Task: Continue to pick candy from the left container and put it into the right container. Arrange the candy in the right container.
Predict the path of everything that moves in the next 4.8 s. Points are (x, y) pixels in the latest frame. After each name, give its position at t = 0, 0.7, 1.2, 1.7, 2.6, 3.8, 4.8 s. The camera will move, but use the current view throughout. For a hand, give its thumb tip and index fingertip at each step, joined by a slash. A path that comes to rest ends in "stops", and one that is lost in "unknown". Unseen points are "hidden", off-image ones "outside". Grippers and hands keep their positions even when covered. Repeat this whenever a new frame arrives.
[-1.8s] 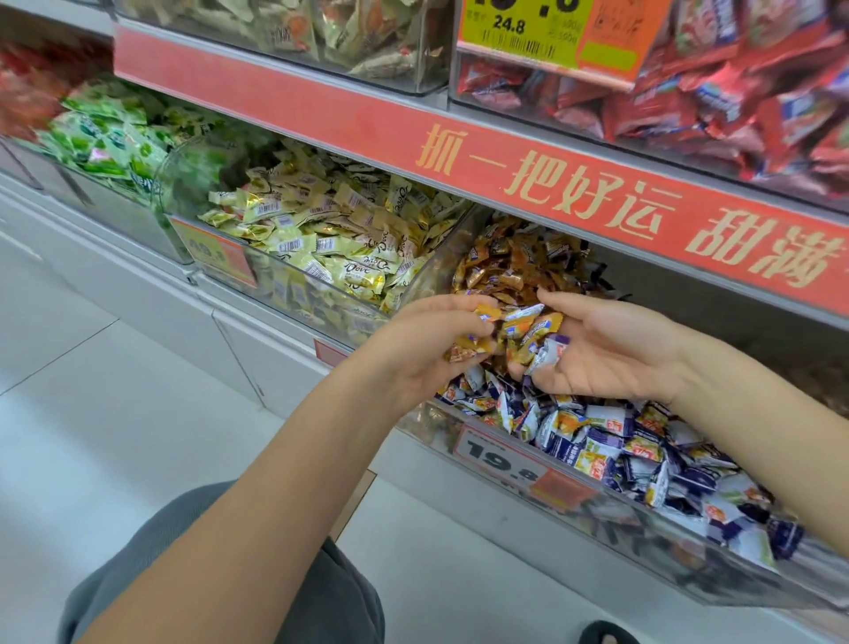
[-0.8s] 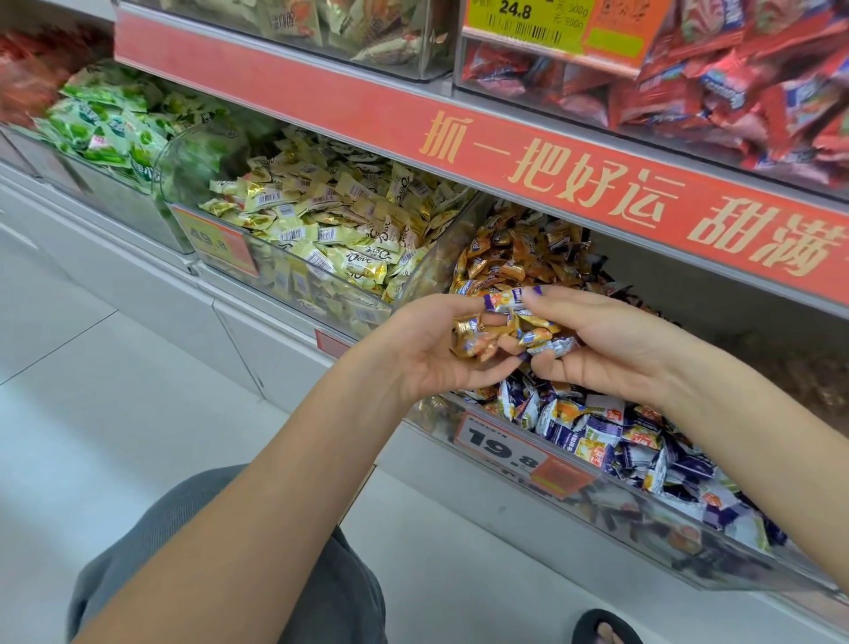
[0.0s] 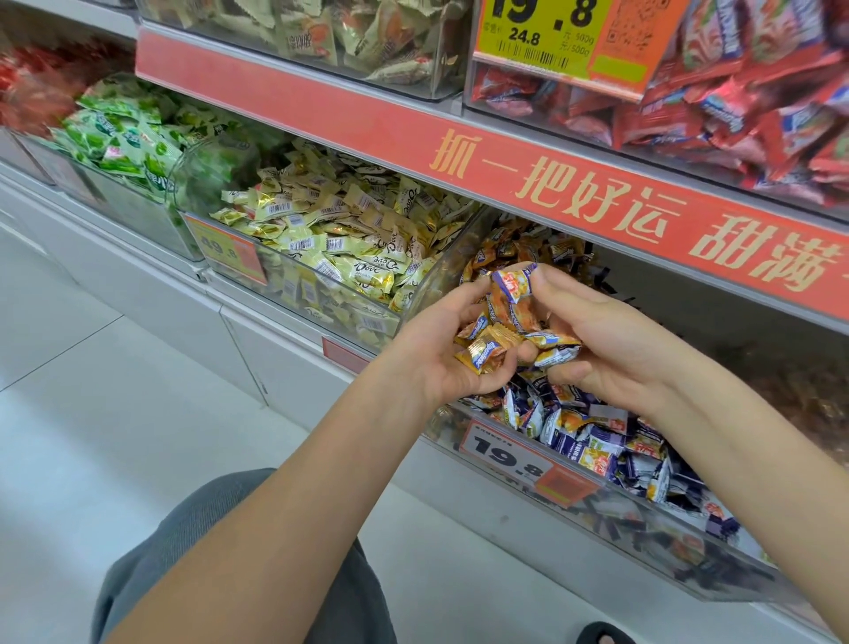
handful of gold-wrapped candies: (501, 332) (454, 332) (372, 386) (382, 376) (612, 443) hidden hidden
handful of gold-wrapped candies: hidden hidden (471, 308) (458, 312) outside hidden hidden
left hand: (502, 281)/(513, 314) (472, 300)/(505, 291) (416, 336)/(434, 334) (421, 324)/(446, 325) (677, 392)/(722, 407) outside (490, 361)/(516, 371)
right hand: (526, 273)/(494, 278) (579, 313)/(561, 310) (446, 334)/(464, 257) (435, 322)/(459, 309) outside outside (564, 383)/(550, 346)

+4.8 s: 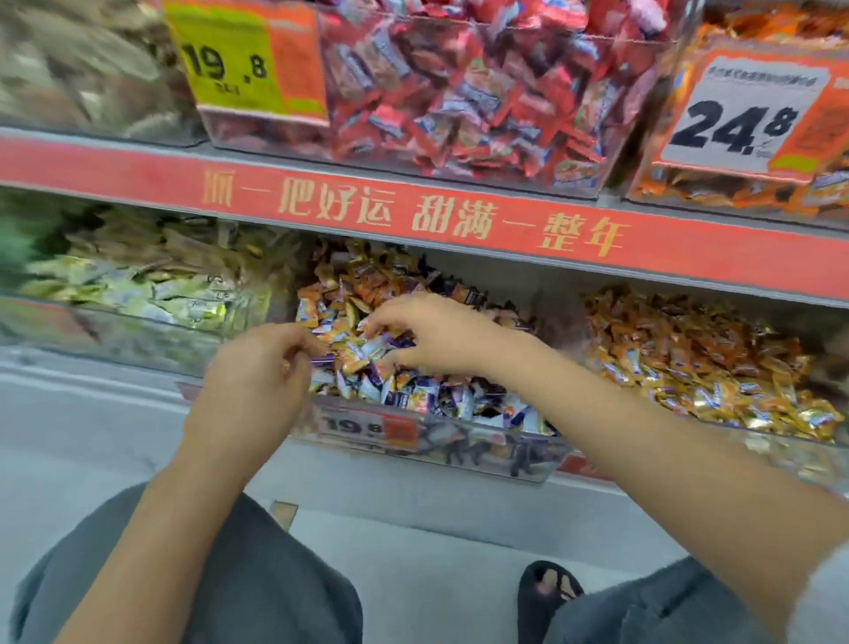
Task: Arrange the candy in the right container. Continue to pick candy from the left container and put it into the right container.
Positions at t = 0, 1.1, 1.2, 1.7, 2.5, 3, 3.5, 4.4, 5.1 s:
handful of gold-wrapped candies: hidden (331, 319) (336, 312) (398, 281) (421, 314) (343, 365) (368, 328) (344, 342) (371, 314)
left hand: (298, 352)/(324, 354) (270, 371)/(287, 359) (295, 360)/(298, 320) (333, 393)/(323, 315) (312, 363)/(311, 322) (294, 338)/(301, 307) (332, 374)/(325, 383) (326, 306)/(329, 318) (286, 269)/(320, 264)
right hand: (379, 354)/(367, 329) (320, 345)/(306, 323) (322, 341)/(303, 317) (389, 308)/(364, 271) (398, 337)/(401, 330) (344, 384)/(311, 344) (345, 338)/(337, 332) (345, 291)/(317, 331) (365, 277)/(347, 288)

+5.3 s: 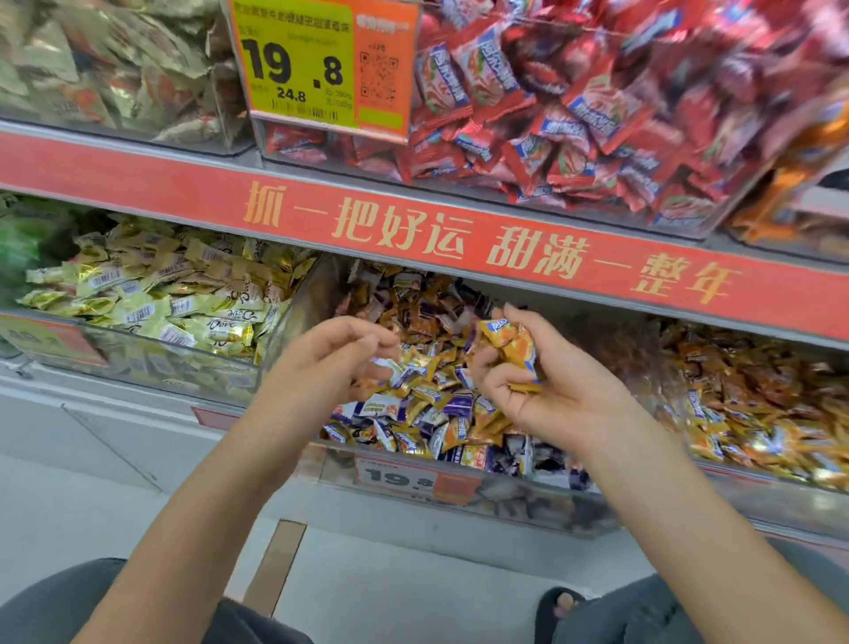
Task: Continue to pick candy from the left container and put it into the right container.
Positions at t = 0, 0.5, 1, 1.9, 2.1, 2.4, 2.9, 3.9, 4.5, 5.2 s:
handful of gold-wrapped candies: (509, 348) (741, 391) hidden hidden hidden hidden hidden hidden hidden hidden
handful of gold-wrapped candies: hidden hidden hidden hidden (320, 413) (319, 412) (345, 346) (408, 351) (507, 342) hidden
left hand: (372, 333)/(400, 340) (393, 386)/(426, 392) (317, 400)/(334, 396) (271, 407)/(285, 402) (272, 409)/(287, 402) (280, 409)/(294, 398) (279, 397)/(284, 386) (388, 376)/(374, 343) (352, 379)/(361, 368) (357, 425)/(384, 437)
right hand: (498, 306)/(483, 315) (744, 331)/(729, 333) (604, 376)/(582, 376) (307, 393)/(300, 387) (319, 438)/(308, 397) (324, 425)/(305, 415) (330, 368)/(323, 361) (395, 351)/(388, 333) (493, 358)/(486, 323) (828, 382)/(765, 388)

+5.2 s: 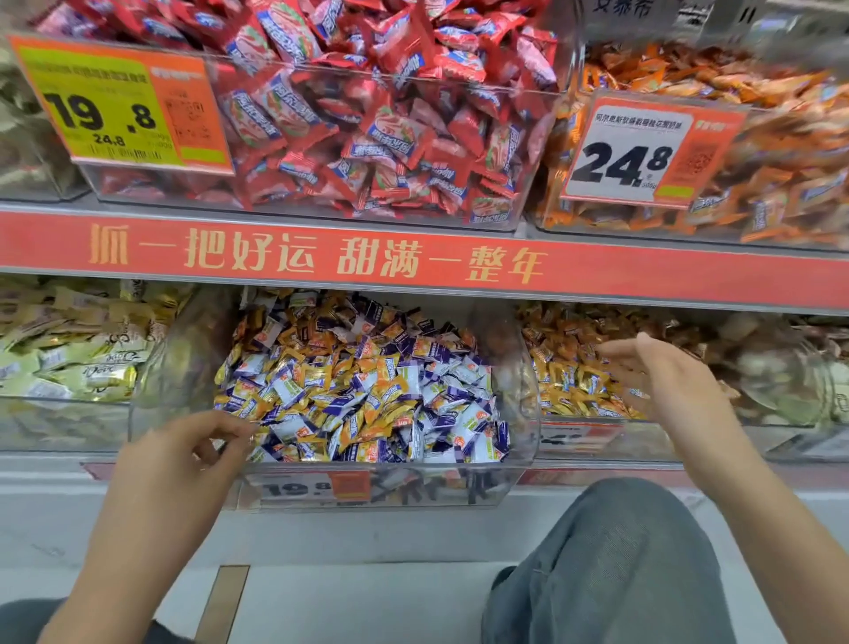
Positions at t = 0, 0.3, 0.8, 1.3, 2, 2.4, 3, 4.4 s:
handful of gold-wrapped candies: hidden hidden hidden (354, 444) (413, 344) (404, 353) (390, 369) hidden
left hand: (244, 445)/(262, 450) (183, 465)/(196, 460) (158, 469)/(172, 459) (233, 447)/(251, 435) (299, 445)/(320, 427) (283, 382)/(298, 379) (308, 358)/(324, 355) (286, 443)/(322, 436)
right hand: (631, 333)/(591, 346) (364, 376)/(349, 379) (267, 381)/(259, 388) (356, 462)/(325, 440) (407, 325)/(402, 324) (393, 334)/(431, 364) (392, 348)/(395, 366) (578, 353)/(559, 344)

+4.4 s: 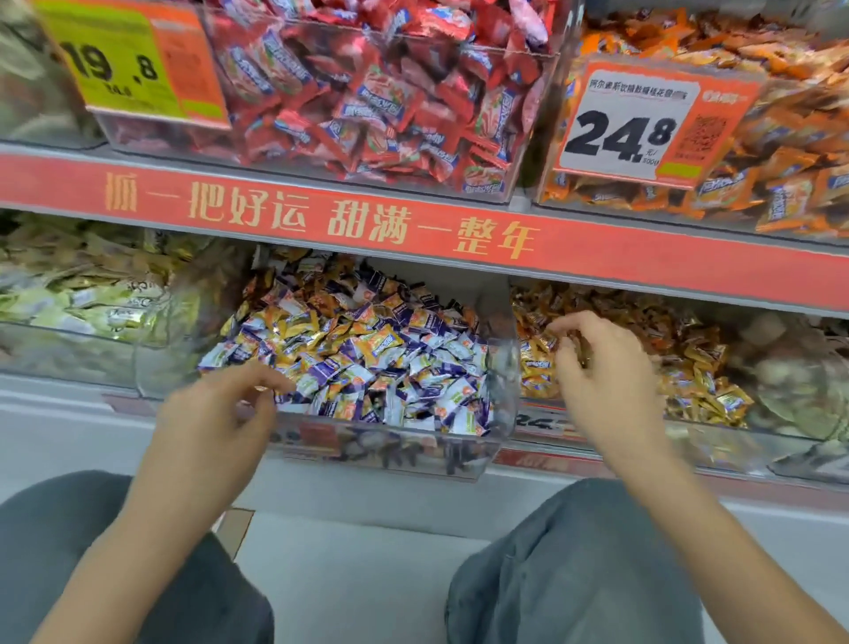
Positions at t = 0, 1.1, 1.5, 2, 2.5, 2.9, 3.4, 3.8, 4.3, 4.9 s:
handful of gold-wrapped candies: hidden (278, 352) (307, 313) (323, 290) (335, 303) (324, 345) (351, 315) (342, 319) (369, 323) (386, 337)
left hand: (268, 393)/(300, 389) (171, 419)/(214, 401) (294, 364)/(284, 317) (256, 311)/(271, 299) (249, 327)/(267, 292) (295, 402)/(305, 350) (268, 376)/(286, 369) (277, 406)/(279, 386) (269, 359)/(284, 328) (287, 411)/(292, 382)
right hand: (566, 336)/(549, 326) (267, 383)/(264, 364) (273, 320)/(266, 325) (306, 285)/(293, 280) (320, 284)/(298, 286) (289, 373)/(322, 332) (336, 311)/(342, 315) (335, 305)/(337, 306) (363, 308)/(363, 309) (385, 320)/(390, 321)

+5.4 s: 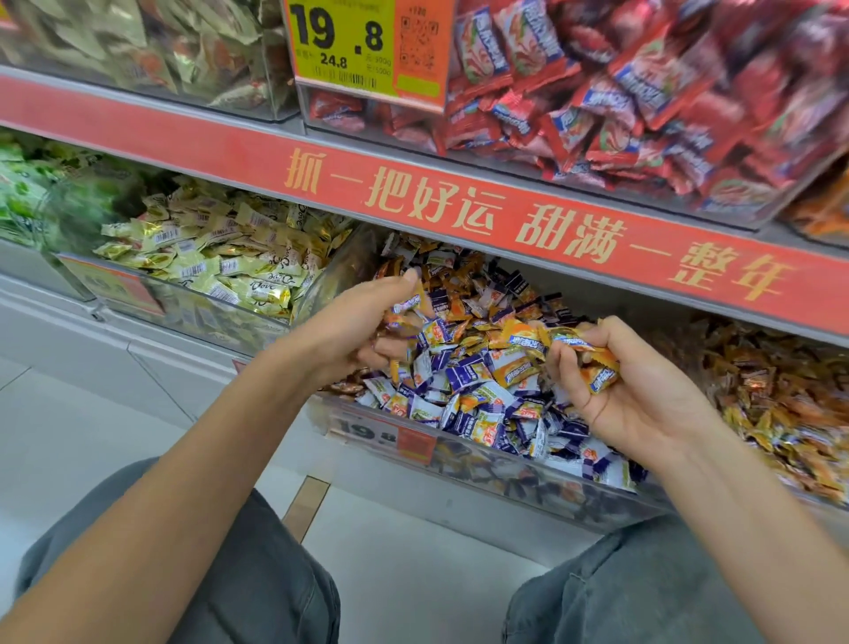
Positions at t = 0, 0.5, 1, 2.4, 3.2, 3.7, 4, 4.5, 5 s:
handful of gold-wrapped candies: (568, 351) (756, 397) outside hidden hidden hidden hidden hidden hidden
few gold-wrapped candies: (406, 313) (502, 347) hidden hidden hidden hidden hidden hidden hidden
few gold-wrapped candies: hidden hidden hidden (450, 329) (405, 330) (383, 330) (390, 315) hidden hidden
left hand: (416, 272)/(425, 311) (534, 321)/(540, 333) (841, 365)/outside (325, 339)/(351, 326) (298, 385)/(322, 372) stops
right hand: (566, 330)/(577, 335) (768, 369)/(797, 385) outside (430, 331)/(405, 341) (329, 398)/(315, 370) (361, 324)/(356, 319) (381, 296)/(375, 317) (342, 392)/(387, 330) (343, 359)/(366, 346)

